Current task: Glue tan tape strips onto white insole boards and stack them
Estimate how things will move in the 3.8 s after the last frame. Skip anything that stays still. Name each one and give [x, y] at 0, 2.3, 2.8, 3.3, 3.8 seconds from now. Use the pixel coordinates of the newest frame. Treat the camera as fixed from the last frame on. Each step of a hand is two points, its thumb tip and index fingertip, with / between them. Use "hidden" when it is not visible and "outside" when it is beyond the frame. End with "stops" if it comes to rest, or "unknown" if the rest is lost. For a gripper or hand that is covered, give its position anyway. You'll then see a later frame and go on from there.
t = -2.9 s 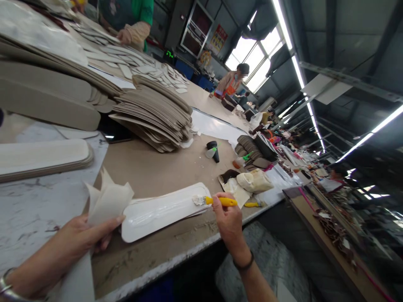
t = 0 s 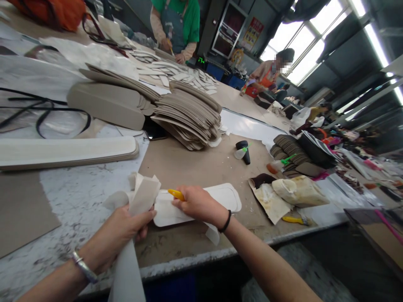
yellow-handled glue brush: [178, 195] [246, 202] [249, 207] [246, 208] [246, 211]
bundle of tan tape strips: [140, 203] hidden [122, 207] [118, 209] [113, 213]
white insole board: [198, 204] [195, 210] [189, 217] [187, 219] [182, 222]
tan tape strip: [196, 215] [189, 208] [184, 210] [178, 214] [184, 214]
right hand: [173, 202]/[175, 200] [238, 197]/[238, 205] [232, 202]/[239, 211] [231, 205]/[236, 214] [232, 205]/[235, 213]

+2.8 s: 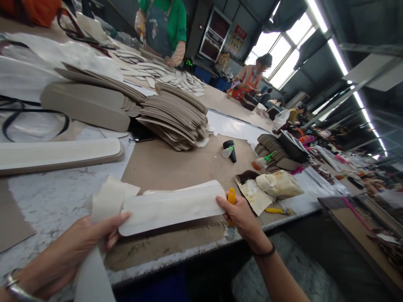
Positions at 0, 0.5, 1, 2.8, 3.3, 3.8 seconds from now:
yellow-handled glue brush: [232, 200] [229, 201] [230, 204] [230, 162] [227, 160] [234, 154]
bundle of tan tape strips: [106, 208] [101, 210] [96, 212] hidden hidden [137, 161]
white insole board: [171, 208] [165, 212] [170, 212] [171, 171] [172, 172] [178, 166]
tan tape strip: [171, 207] [165, 211] [170, 210] [172, 170] [173, 170] [178, 165]
right hand: [216, 197]/[224, 205] [215, 199]/[221, 207] [216, 199]/[220, 207] [216, 157]/[220, 167] [215, 155]/[220, 167] [224, 151]/[229, 160]

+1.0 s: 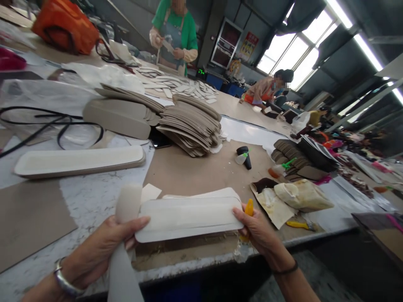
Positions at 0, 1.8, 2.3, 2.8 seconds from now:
yellow-handled glue brush: [248, 214] [247, 170] [244, 168] [251, 162]
bundle of tan tape strips: [127, 214] hidden hidden [158, 167]
white insole board: [189, 218] [189, 178] [190, 178] [194, 173]
tan tape strip: [189, 216] [190, 177] [191, 177] [195, 172]
right hand: [233, 208]/[237, 216] [233, 165]/[237, 175] [231, 163]/[236, 174] [240, 158]/[245, 168]

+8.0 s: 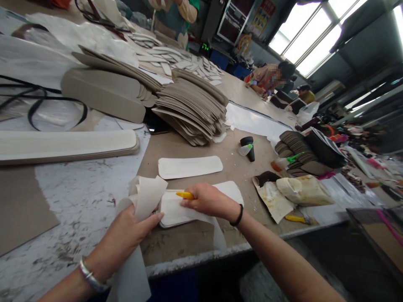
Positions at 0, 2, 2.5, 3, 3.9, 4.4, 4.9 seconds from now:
yellow-handled glue brush: [186, 195] [234, 190] [251, 190] [254, 202] [255, 209] [260, 213] [261, 220]
bundle of tan tape strips: [146, 201] hidden hidden [146, 201] [137, 205] [131, 207] [123, 210]
white insole board: [198, 207] [198, 207] [198, 207] [201, 205] [186, 209] [194, 210] [191, 213]
tan tape strip: [203, 215] [194, 204] [196, 204] [199, 202] [183, 206] [192, 206] [190, 208]
right hand: [182, 205]/[188, 206] [231, 194]/[235, 194] [243, 189]/[245, 193] [244, 199]/[242, 204] [243, 203]/[239, 207] [243, 204]/[243, 207] [244, 207]/[240, 210]

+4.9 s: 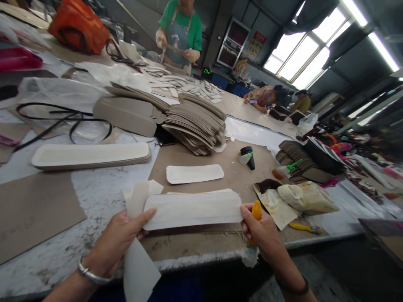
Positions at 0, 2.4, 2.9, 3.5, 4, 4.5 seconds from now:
yellow-handled glue brush: [255, 216] [246, 196] [246, 171] [231, 161] [226, 164] [220, 166]
bundle of tan tape strips: [137, 206] [141, 184] [149, 166] [157, 165] stops
white insole board: [193, 210] [192, 191] [191, 175] [190, 172] [189, 177] [188, 178]
tan tape strip: [193, 209] [192, 191] [191, 175] [189, 172] [189, 176] [188, 177]
left hand: [160, 209]/[153, 211] [164, 185]/[155, 191] [168, 170]/[155, 188] [174, 170]/[166, 179] [170, 174]/[161, 184] [169, 174]/[160, 184]
right hand: [239, 204]/[238, 210] [232, 188]/[238, 198] [233, 167]/[238, 175] [222, 166]/[230, 169] [223, 166]/[222, 168] [221, 166]/[221, 166]

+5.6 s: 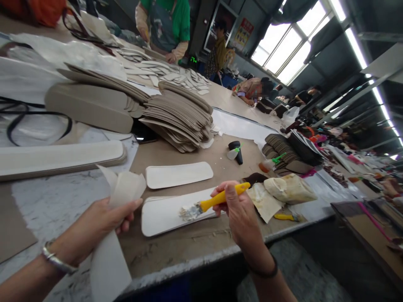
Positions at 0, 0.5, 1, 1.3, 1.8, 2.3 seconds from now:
yellow-handled glue brush: [215, 200] [190, 213] [213, 206] [233, 204] [227, 221] [206, 234]
bundle of tan tape strips: [123, 197] [127, 212] [128, 212] [128, 211] stops
left hand: [146, 200]/[132, 218] [144, 223]/[139, 232] [146, 224]/[138, 238] [146, 225]/[135, 241] [145, 221]/[136, 238] [146, 222]/[136, 237]
right hand: [230, 182]/[219, 191] [189, 201]/[192, 206] [213, 199]/[213, 204] [233, 198]/[232, 201] [217, 216]/[215, 214] [196, 235]/[192, 230]

